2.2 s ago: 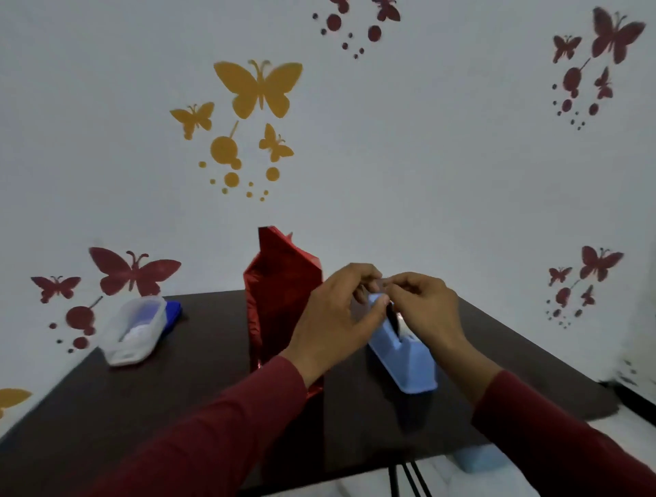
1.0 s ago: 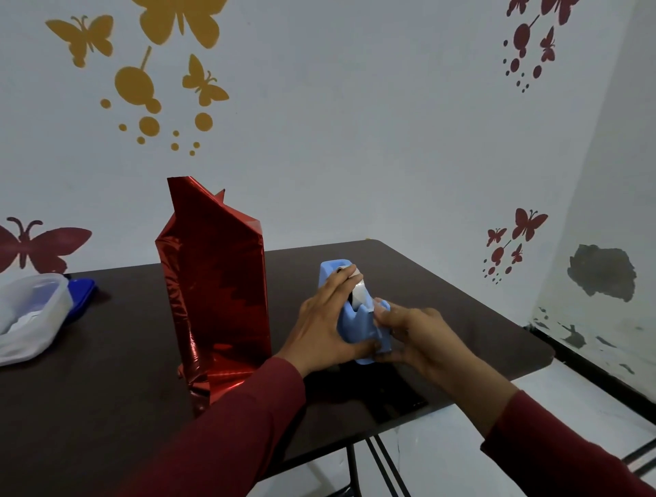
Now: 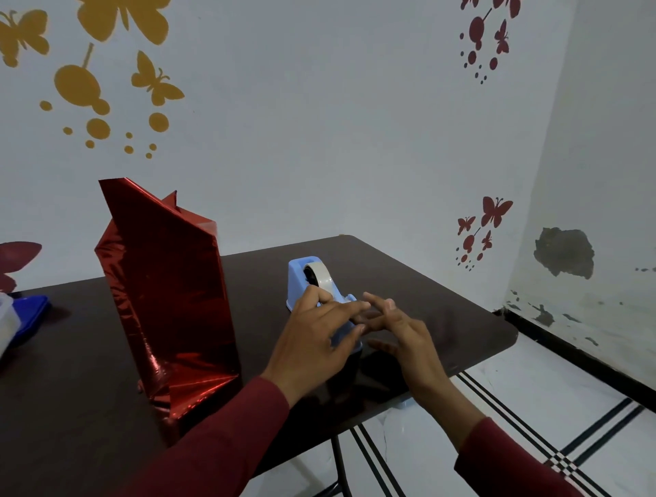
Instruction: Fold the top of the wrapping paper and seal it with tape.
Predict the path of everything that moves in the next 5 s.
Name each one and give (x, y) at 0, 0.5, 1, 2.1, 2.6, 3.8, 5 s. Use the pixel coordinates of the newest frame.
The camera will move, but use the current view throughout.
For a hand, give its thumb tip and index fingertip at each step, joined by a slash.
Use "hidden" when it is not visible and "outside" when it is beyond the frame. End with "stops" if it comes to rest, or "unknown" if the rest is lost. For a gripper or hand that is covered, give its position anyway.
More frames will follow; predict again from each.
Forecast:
box wrapped in red foil paper: (171, 305) (171, 305) (171, 305) (183, 311) (191, 314) (190, 316) (202, 316)
piece of clear tape: (364, 317) (356, 312) (365, 302) hidden hidden hidden hidden
left hand: (360, 324)/(364, 301) (349, 308)/(346, 288) (332, 297)/(323, 268) (164, 194)/(160, 197) (174, 222)/(155, 209) (148, 237)/(151, 241) (135, 226)/(134, 240)
right hand: (388, 302)/(357, 315) (367, 323)/(368, 292) (370, 314)/(374, 288) (195, 219)/(235, 181) (182, 227)/(230, 182) (153, 207)/(137, 174) (155, 229)/(159, 179)

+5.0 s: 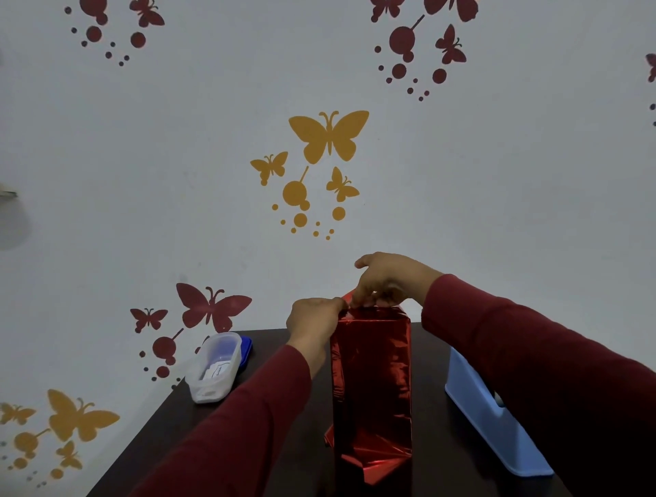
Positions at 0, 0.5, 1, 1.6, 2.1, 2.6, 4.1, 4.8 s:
box wrapped in red foil paper: (372, 384) (371, 385) (373, 384) (410, 410) (405, 385) (405, 385) (405, 385) (375, 386)
piece of clear tape: hidden (375, 291) (362, 308) hidden hidden hidden hidden hidden
piece of clear tape: hidden hidden hidden hidden hidden hidden (480, 346) (378, 299)
left hand: (343, 302)/(343, 313) (342, 302)/(340, 312) (343, 306)/(345, 311) (392, 311)/(395, 301) (533, 422)/(499, 354) (531, 428)/(497, 364) (469, 346)/(471, 334) (360, 298)/(355, 305)
right hand: (356, 306)/(355, 264) (376, 294)/(384, 265) (372, 308)/(366, 283) (444, 309)/(444, 322) (517, 394)/(524, 402) (522, 394)/(517, 397) (491, 354)/(485, 326) (385, 297)/(386, 269)

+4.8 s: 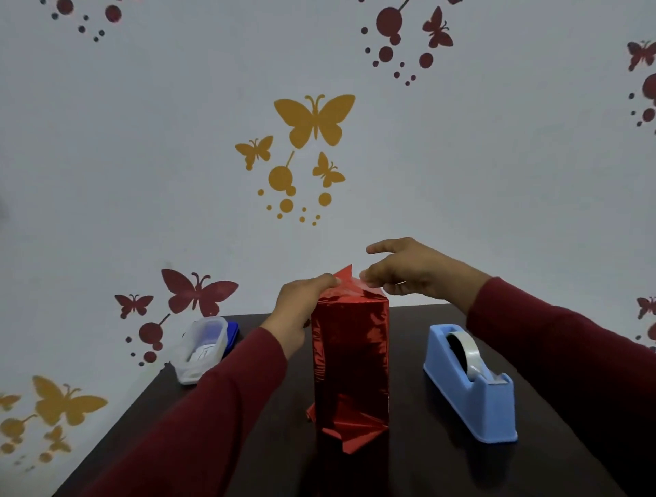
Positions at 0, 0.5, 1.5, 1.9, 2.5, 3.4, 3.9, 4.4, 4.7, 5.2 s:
piece of clear tape: hidden hidden hidden hidden hidden (494, 382) (521, 398) (517, 389) (508, 386) (498, 371)
left hand: (340, 280)/(336, 287) (346, 289)/(340, 293) (337, 268)/(337, 284) (447, 338)/(438, 314) (511, 408)/(468, 337) (488, 404)/(476, 353) (522, 409)/(512, 384) (509, 388)/(505, 386) (505, 382)/(501, 382) (485, 364)/(483, 358)
right hand: (365, 278)/(367, 253) (367, 289)/(365, 259) (375, 282)/(373, 277) (456, 333)/(462, 350) (481, 374)/(478, 376) (498, 393)/(509, 415) (561, 387)/(527, 412) (533, 402)/(529, 372) (519, 406)/(526, 370) (510, 383)/(511, 374)

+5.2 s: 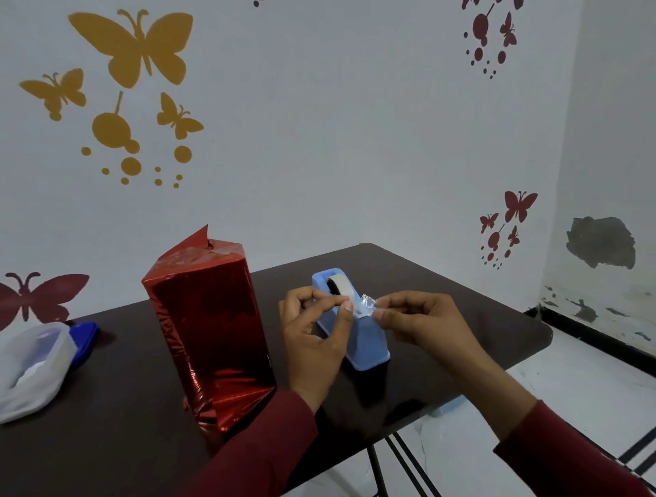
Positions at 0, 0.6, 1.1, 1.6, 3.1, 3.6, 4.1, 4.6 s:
piece of clear tape: (364, 305) (247, 240) (178, 255) hidden hidden hidden hidden hidden
left hand: (351, 302)/(349, 297) (149, 273)/(139, 262) (151, 268)/(171, 273) (159, 256)/(179, 267) (143, 271)/(131, 229) (166, 229)/(172, 231) (192, 205)/(196, 218) (197, 199)/(200, 212)
right hand: (375, 314)/(376, 306) (254, 237)/(249, 240) (179, 250)/(180, 254) (177, 260)/(166, 250) (208, 295)/(174, 267) (194, 267)/(182, 253) (231, 254)/(215, 235) (232, 252)/(215, 240)

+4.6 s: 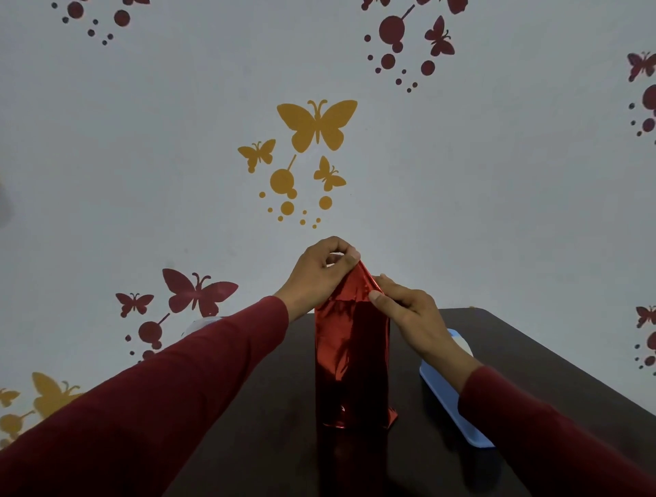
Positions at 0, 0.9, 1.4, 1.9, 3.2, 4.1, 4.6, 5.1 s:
piece of clear tape: hidden hidden hidden hidden (507, 405) (507, 399) (458, 345) hidden
left hand: (357, 248)/(354, 258) (350, 231)/(360, 224) (487, 390)/(476, 343) (492, 413)/(457, 339) (513, 414)/(507, 396) (499, 391)/(495, 390) (428, 324)/(438, 310) (368, 272)/(356, 281)
right hand: (372, 294)/(362, 283) (420, 290)/(408, 286) (495, 365)/(503, 385) (468, 369)/(467, 379) (538, 401)/(508, 402) (522, 415)/(526, 385) (467, 349)/(478, 323) (374, 280)/(412, 258)

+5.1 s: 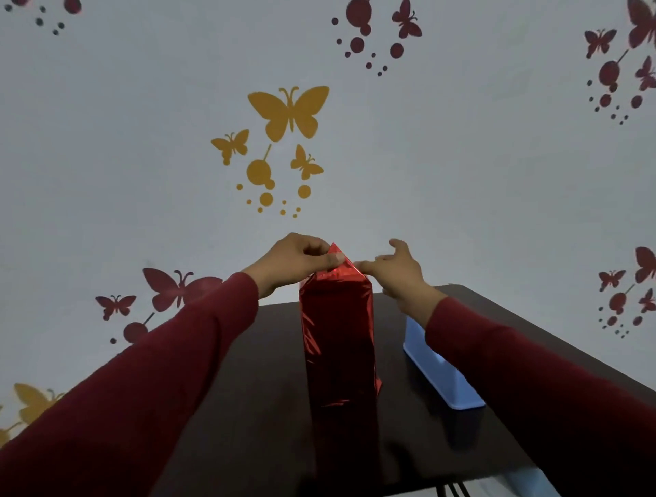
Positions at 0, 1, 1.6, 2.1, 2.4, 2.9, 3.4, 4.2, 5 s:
box wrapped in red foil paper: (339, 333) (339, 339) (339, 337) (338, 337) (339, 338) (340, 338) (338, 339) (339, 337) (317, 332)
left hand: (346, 256)/(336, 265) (326, 274)/(319, 275) (325, 281)/(318, 268) (323, 280)/(316, 269) (324, 280)/(316, 269) (329, 268)/(321, 275) (319, 274)/(316, 274) (324, 329)/(309, 307) (279, 289)/(286, 308)
right hand: (353, 264)/(388, 240) (347, 278)/(377, 250) (342, 252)/(372, 218) (331, 259)/(322, 235) (331, 272)/(324, 246) (333, 276)/(327, 240) (341, 276)/(328, 256) (365, 293)/(352, 294) (356, 282)/(337, 301)

